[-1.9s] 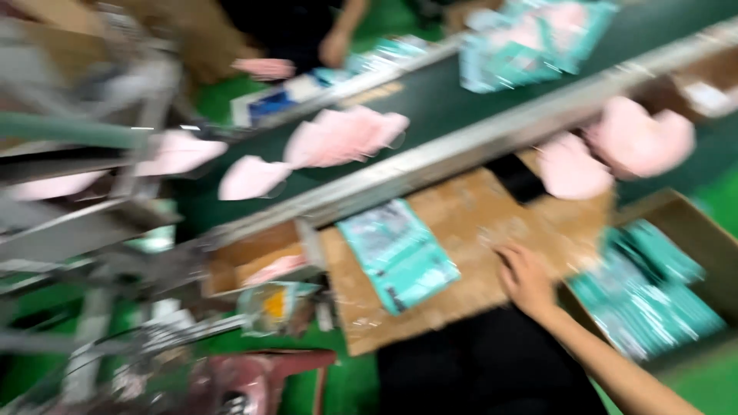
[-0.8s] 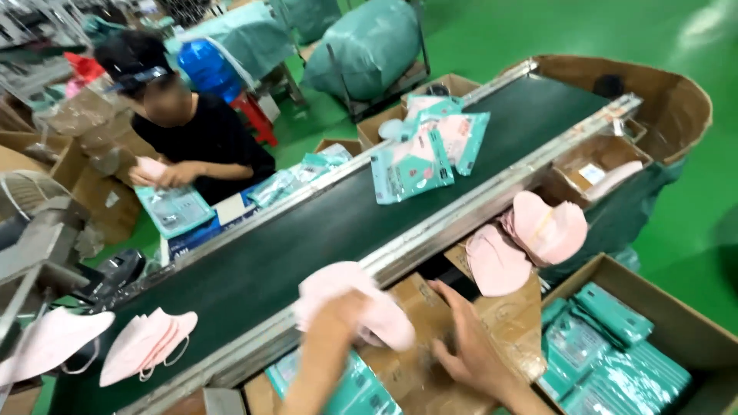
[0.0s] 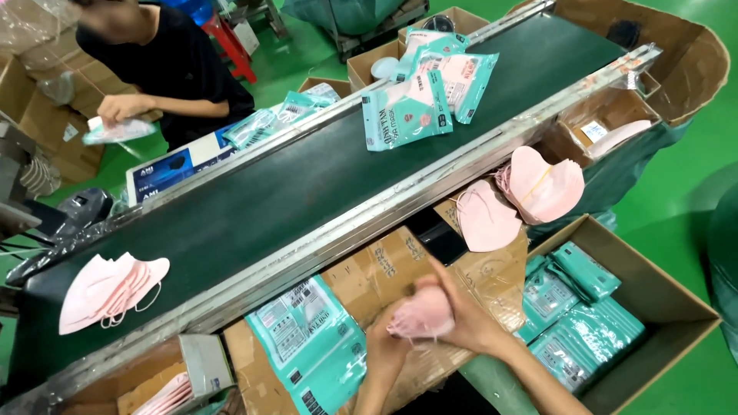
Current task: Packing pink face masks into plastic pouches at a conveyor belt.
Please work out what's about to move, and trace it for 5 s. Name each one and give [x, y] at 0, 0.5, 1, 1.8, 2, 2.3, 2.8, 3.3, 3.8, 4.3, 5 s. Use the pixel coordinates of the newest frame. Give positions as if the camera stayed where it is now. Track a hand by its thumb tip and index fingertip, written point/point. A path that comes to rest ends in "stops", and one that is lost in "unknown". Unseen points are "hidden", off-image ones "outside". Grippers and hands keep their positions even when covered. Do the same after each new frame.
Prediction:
stack of pink face masks: [422, 314] [430, 305] [428, 297] [342, 364] [347, 354] [364, 367] [344, 318] [358, 341] [345, 342] [354, 375] [368, 378]
teal plastic pouch: [309, 342] [309, 342] [309, 342] [279, 332] [285, 314] [318, 309] [338, 312] [360, 343] [364, 336] [369, 365] [380, 372]
left hand: [423, 336]/[399, 295] [440, 338]/[393, 280] [370, 346]/[354, 323] [297, 349]/[293, 342] [317, 365]/[304, 356] [333, 352]/[330, 338] [365, 354]/[358, 344] [330, 367]/[300, 348] [328, 365]/[285, 334] [323, 368]/[319, 358] [334, 370]/[332, 363]
right hand: [426, 333]/[434, 255] [430, 332]/[444, 255] [444, 291]/[439, 278] [343, 342]/[346, 332] [348, 333]/[352, 316] [358, 335]/[364, 303] [383, 340]/[376, 332] [403, 322]/[392, 316] [390, 338]/[387, 312] [391, 323]/[390, 296] [398, 322]/[400, 323]

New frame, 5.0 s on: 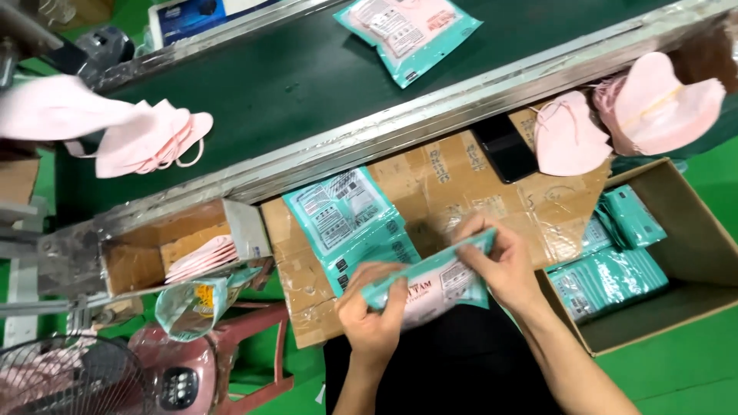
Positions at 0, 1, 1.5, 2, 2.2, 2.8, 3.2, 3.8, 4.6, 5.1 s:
teal plastic pouch: [432, 282] [485, 20] [386, 58] stops
stack of pink face masks: [150, 138] [150, 138] [150, 138] [150, 138] [150, 138] [150, 138] [150, 138] [281, 77] [491, 218] [490, 230]
teal plastic pouch: [346, 221] [346, 221] [340, 235] [349, 233] [339, 237] [337, 245] [365, 234] [353, 231] stops
pile of empty teal pouches: [352, 233] [352, 233] [342, 246] [353, 239] [348, 242] [361, 246] [368, 237] [357, 236] stops
left hand: [396, 276]/[396, 269] [309, 286]/[295, 267] [314, 258]/[302, 241] [315, 258]/[302, 247] [308, 268]/[295, 257] [305, 275]/[300, 257] [337, 254]/[310, 237] [324, 93]/[317, 59] [487, 250]/[452, 185] [491, 253]/[456, 190]
right hand: [468, 239]/[470, 240] [399, 56]/[407, 51] [381, 241]/[384, 211] [390, 243]/[393, 208] [391, 228]/[389, 205] [406, 209]/[406, 212] [410, 219]/[412, 193] [446, 228]/[442, 204] [488, 243]/[517, 176] [482, 253]/[503, 196]

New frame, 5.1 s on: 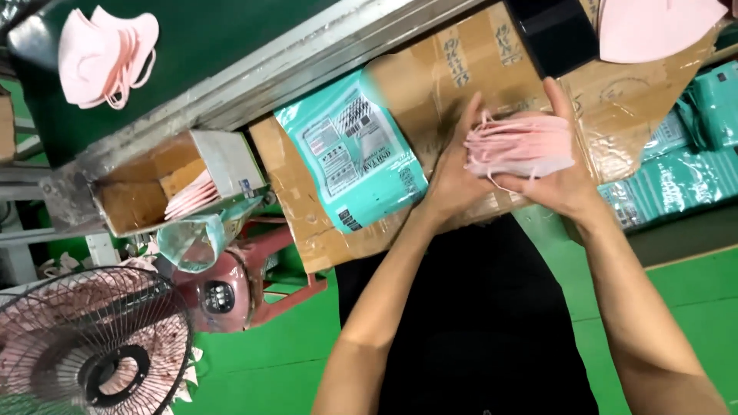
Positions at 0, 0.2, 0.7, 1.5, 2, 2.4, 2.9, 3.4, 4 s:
stack of pink face masks: [519, 146] [517, 131] [429, 177] [434, 175] [400, 153] [405, 136] [432, 202] [436, 223] hidden
teal plastic pouch: [349, 150] [349, 150] [341, 146] [357, 133] [314, 120] [408, 132] [431, 200] [434, 218] outside
left hand: [511, 179]/[474, 98] [501, 176]/[459, 115] [372, 193]/[379, 169] [392, 202]/[381, 188] [379, 180]/[363, 157] [468, 245]/[468, 227] [369, 203]/[368, 190] [387, 206]/[385, 193] [321, 44]/outside
right hand: [499, 181]/[535, 108] [529, 149]/[535, 117] [454, 163]/[449, 149] [425, 163]/[434, 140] [437, 177]/[429, 156] [463, 167]/[459, 153] [488, 168]/[497, 142] [480, 178]/[483, 179] outside

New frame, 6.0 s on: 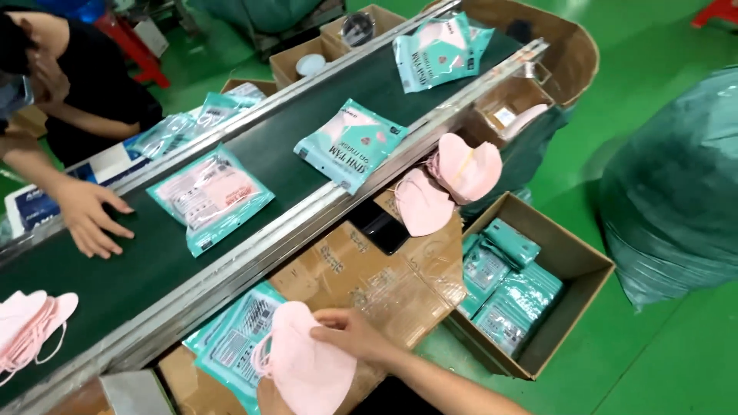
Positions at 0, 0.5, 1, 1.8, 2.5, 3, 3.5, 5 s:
stack of pink face masks: [309, 360] [314, 354] [322, 364] [308, 351] [284, 383] [330, 384] outside hidden
teal plastic pouch: [240, 344] [240, 344] [260, 328] [257, 349] [289, 369] [325, 376] [333, 411] [342, 182]
pile of empty teal pouches: [236, 348] [236, 348] [236, 348] [236, 348] [236, 348] [236, 348] [236, 348] [274, 361]
right hand: [317, 328]/[311, 320] [320, 326]/[310, 323] [317, 350]/[319, 339] [303, 347]/[317, 313] [322, 366]/[315, 349] [331, 336]/[336, 334] [326, 394]/[326, 384] [301, 341]/[300, 302]

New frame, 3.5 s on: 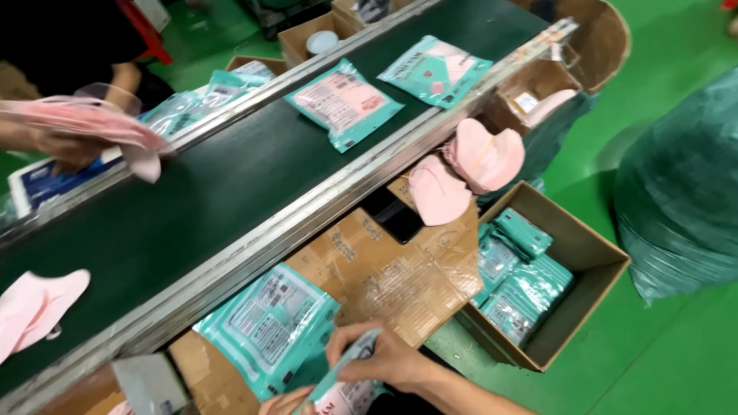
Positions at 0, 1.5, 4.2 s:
teal plastic pouch: [346, 378] [360, 148] [360, 148]
pile of empty teal pouches: [268, 329] [275, 321] [274, 295]
teal plastic pouch: [269, 325] [256, 306] [326, 341]
left hand: [305, 411]/[301, 402] [254, 344]/[225, 334] [340, 313]/[337, 298]
right hand: [342, 363]/[343, 353] [314, 309]/[313, 270] [378, 280]/[377, 277]

